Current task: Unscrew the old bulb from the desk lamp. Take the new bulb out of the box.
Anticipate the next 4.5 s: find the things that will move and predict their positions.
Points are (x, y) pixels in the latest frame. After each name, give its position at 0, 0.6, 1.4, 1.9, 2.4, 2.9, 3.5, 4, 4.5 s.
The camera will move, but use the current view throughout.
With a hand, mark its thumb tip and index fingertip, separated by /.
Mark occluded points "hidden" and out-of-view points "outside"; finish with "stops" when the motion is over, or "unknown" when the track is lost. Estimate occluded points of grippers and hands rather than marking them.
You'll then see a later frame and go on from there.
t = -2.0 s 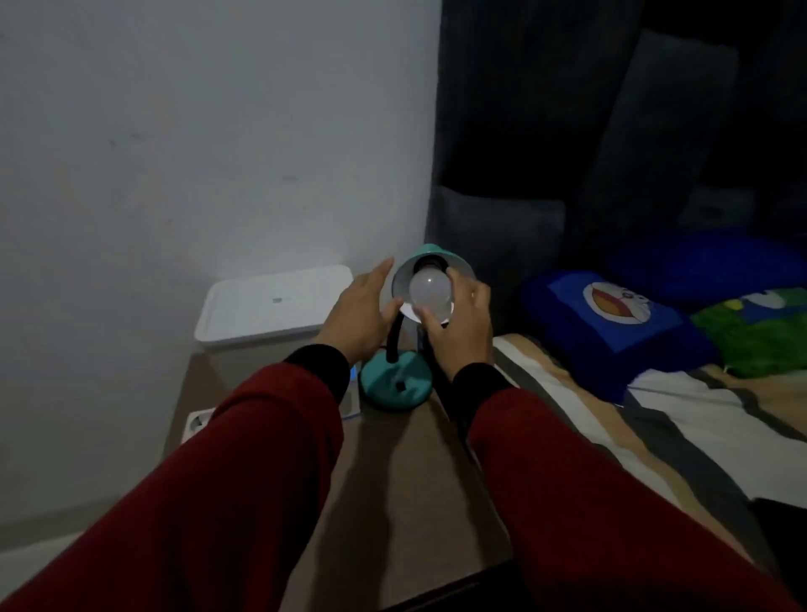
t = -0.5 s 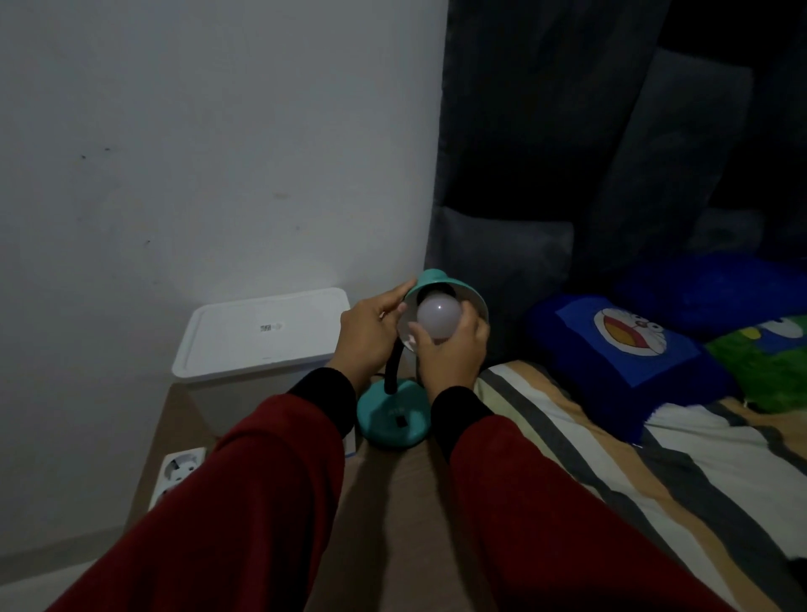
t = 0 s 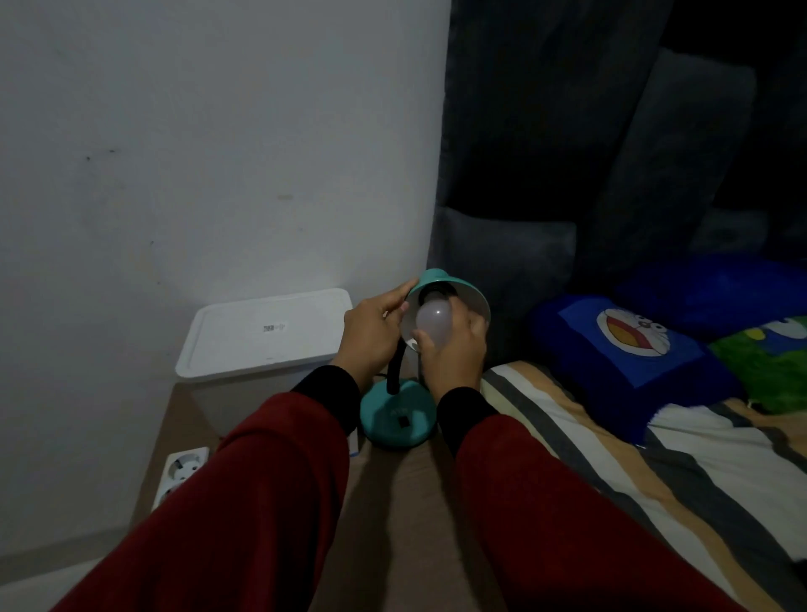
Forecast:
white light bulb: (434, 318) (436, 320) (440, 313) (437, 319) (446, 318) (450, 321) (415, 378) (371, 453) (357, 470)
small bulb box with blue top: (353, 442) (353, 442) (353, 442) (353, 442) (353, 442) (353, 442) (353, 442) (353, 442) (311, 424)
left hand: (405, 301)/(413, 278) (405, 302)/(415, 278) (406, 302)/(416, 279) (407, 300)/(416, 276) (410, 302)/(419, 278) (410, 300)/(411, 268) (338, 394)/(333, 372) (315, 428)/(313, 412) (308, 423)/(305, 410)
right hand: (419, 329)/(453, 290) (423, 328)/(446, 290) (434, 333)/(450, 286) (424, 329)/(443, 287) (426, 328)/(433, 297) (443, 343)/(459, 296) (396, 399)/(423, 357) (367, 472)/(372, 434) (353, 492)/(354, 444)

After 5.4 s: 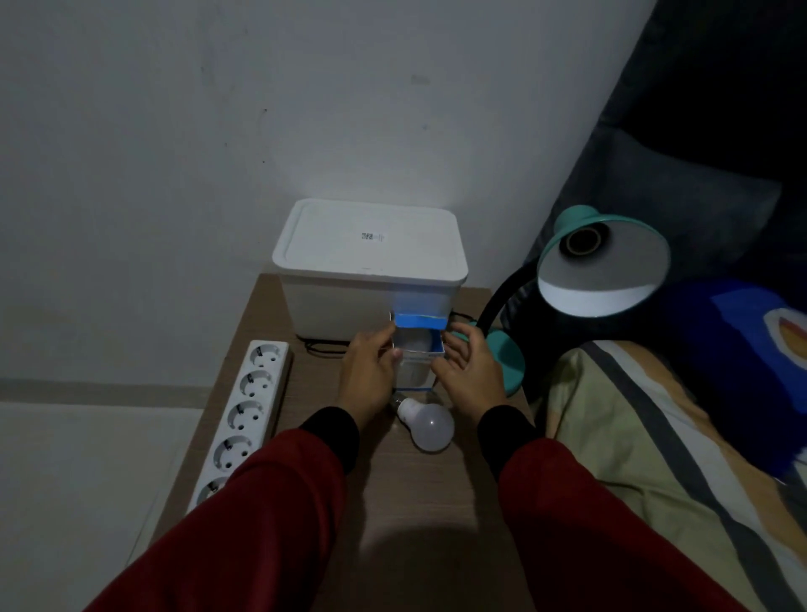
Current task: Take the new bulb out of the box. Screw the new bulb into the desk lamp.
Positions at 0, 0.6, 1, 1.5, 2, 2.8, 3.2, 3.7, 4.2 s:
white light bulb: hidden (421, 330) (418, 332) (445, 294) (479, 298) (473, 301) (505, 302) (613, 296) (598, 266)
small bulb box with blue top: (417, 350) (418, 345) (414, 350) (420, 356) (425, 362) (422, 353) (423, 355) (459, 370) (459, 370)
left hand: (396, 346)/(401, 319) (406, 347)/(407, 266) (405, 347)/(406, 264) (403, 345)/(408, 261) (406, 331)/(413, 318) (405, 341)/(406, 331) (395, 341)/(406, 332) (581, 238)/(603, 196) (555, 231)/(600, 205)
right hand: (433, 361)/(447, 327) (409, 339)/(426, 314) (404, 343)/(424, 312) (441, 297)/(456, 251) (477, 298)/(494, 266) (469, 301)/(486, 271) (473, 309)/(545, 281) (575, 308)/(650, 278) (587, 248)/(627, 261)

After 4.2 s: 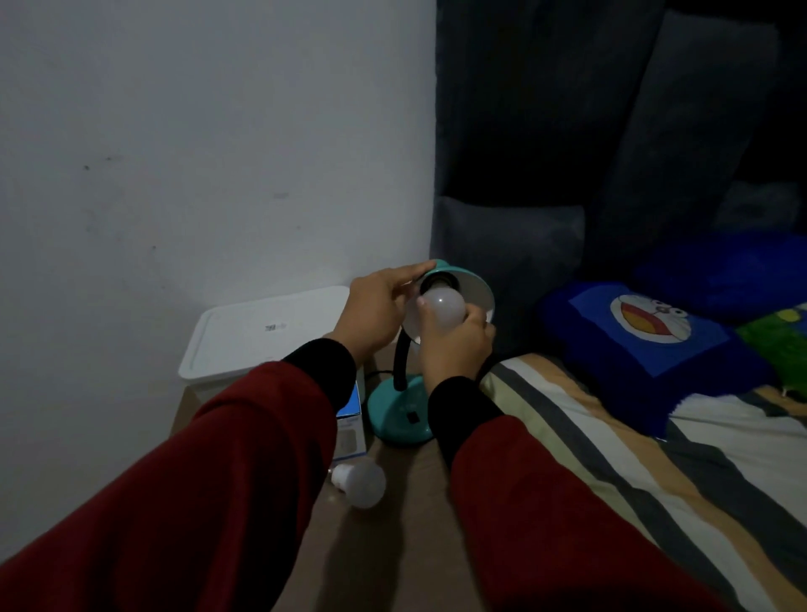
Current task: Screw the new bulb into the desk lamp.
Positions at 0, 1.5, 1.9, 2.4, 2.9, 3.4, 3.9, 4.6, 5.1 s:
right hand: (425, 296)/(467, 296) (428, 301)/(465, 302) (418, 303)/(476, 285) (424, 298)/(469, 289) (422, 305)/(464, 283) (417, 312)/(461, 276) (420, 306)/(474, 281) (428, 308)/(469, 282) (421, 314)/(461, 274)

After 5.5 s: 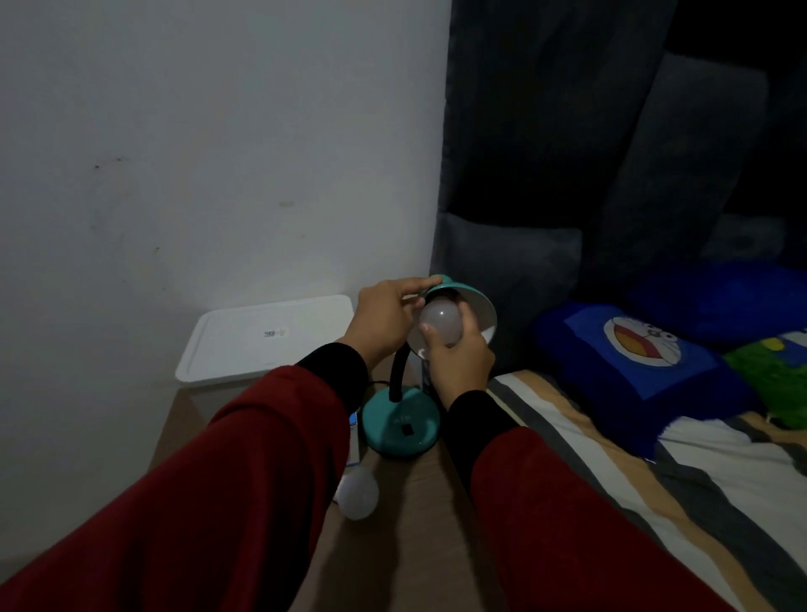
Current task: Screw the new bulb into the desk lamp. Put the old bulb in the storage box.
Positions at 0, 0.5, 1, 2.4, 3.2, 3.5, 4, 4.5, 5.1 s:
white light bulb: (357, 495) (357, 495) (357, 495) (357, 495) (357, 495) (357, 495) (357, 495) (350, 481) (322, 446)
white storage box lid: (265, 337) (265, 337) (265, 337) (266, 307) (343, 524) (347, 567) (357, 568) stops
left hand: (414, 299)/(434, 278) (390, 341)/(380, 318) (245, 389)/(232, 370) (211, 342)/(180, 328) outside outside outside/(236, 586) (261, 500)/(235, 482) (221, 464)/(204, 433)
right hand: (428, 321)/(463, 294) (441, 348)/(462, 334) (342, 387)/(357, 354) (294, 333)/(327, 310) outside/(427, 590) outside (388, 583)/(405, 535) (343, 508)/(355, 449) (318, 466)/(322, 426)

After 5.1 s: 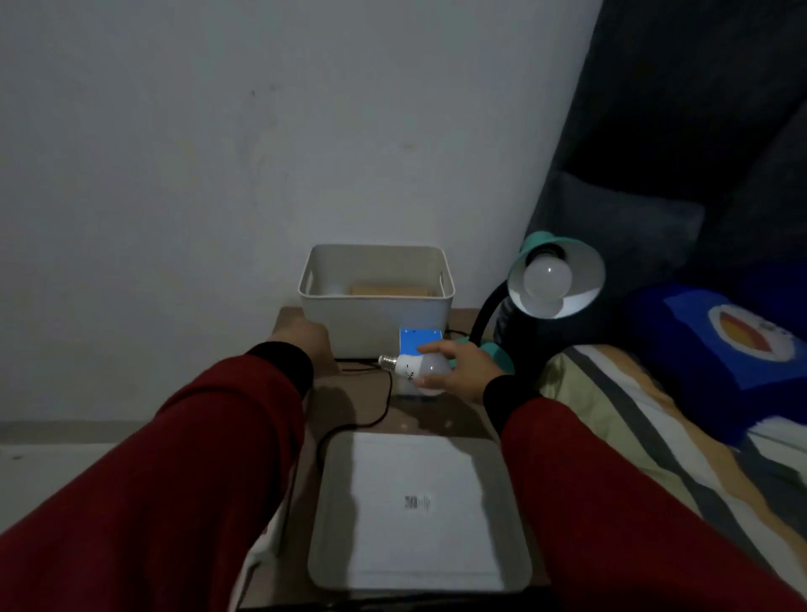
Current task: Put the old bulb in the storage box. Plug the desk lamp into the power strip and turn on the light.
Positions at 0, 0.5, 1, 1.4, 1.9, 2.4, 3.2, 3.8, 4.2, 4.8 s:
white light bulb: (420, 370) (403, 253) (397, 282) (394, 285) (400, 286) (400, 286) (400, 286) hidden hidden hidden
white storage box lid: (417, 509) (417, 509) (417, 509) (417, 509) (417, 509) (417, 509) (409, 443) (379, 277) stops
left hand: (338, 367)/(321, 340) (356, 270)/(337, 262) (354, 292)/(338, 285) (355, 292)/(340, 285) (340, 262)/(328, 254) (367, 415)/(335, 367) (368, 493)/(325, 437) (337, 301)/(302, 265) (337, 279)/(311, 274) (335, 276)/(315, 265)
right hand: (417, 384)/(420, 353) (399, 264)/(404, 243) (393, 292)/(397, 272) (393, 298)/(402, 264) (415, 266)/(428, 255) (444, 415)/(465, 370) (450, 495)/(492, 452) (411, 300)/(450, 267) (407, 274)/(438, 260) (410, 276)/(436, 268)

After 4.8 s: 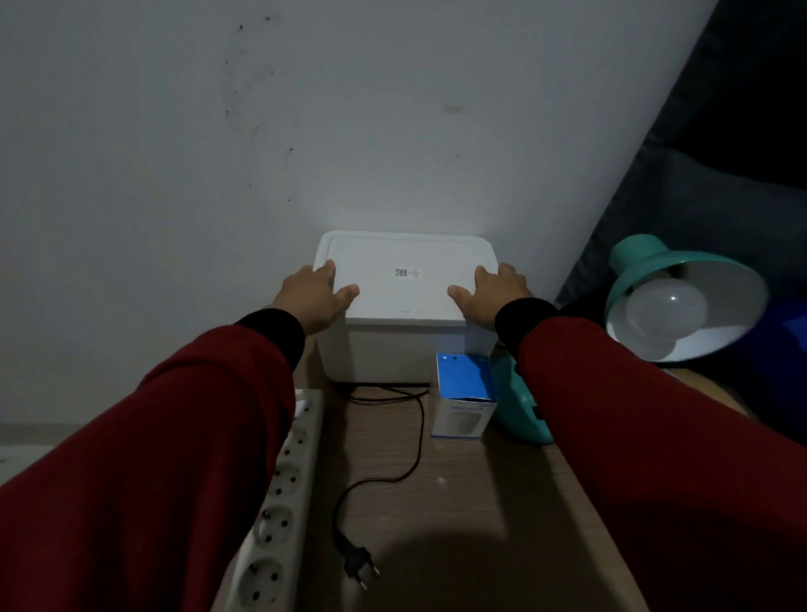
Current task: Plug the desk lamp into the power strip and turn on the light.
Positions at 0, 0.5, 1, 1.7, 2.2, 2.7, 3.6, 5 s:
black lamp plug with cord: (356, 560) (356, 560) (356, 560) (351, 507) (286, 463) (282, 479) stops
left hand: (353, 285)/(327, 268) (314, 340)/(278, 332) (264, 459)/(225, 445) (255, 537)/(252, 490) (253, 522)/(256, 476) (252, 520)/(258, 471) (280, 495)/(250, 488) (535, 460)/(525, 409)
right hand: (451, 285)/(482, 273) (446, 350)/(471, 342) (375, 491)/(400, 446) (340, 512)/(345, 464) (281, 450)/(285, 431) (276, 475)/(275, 465) (369, 521)/(388, 482) (545, 443)/(541, 413)

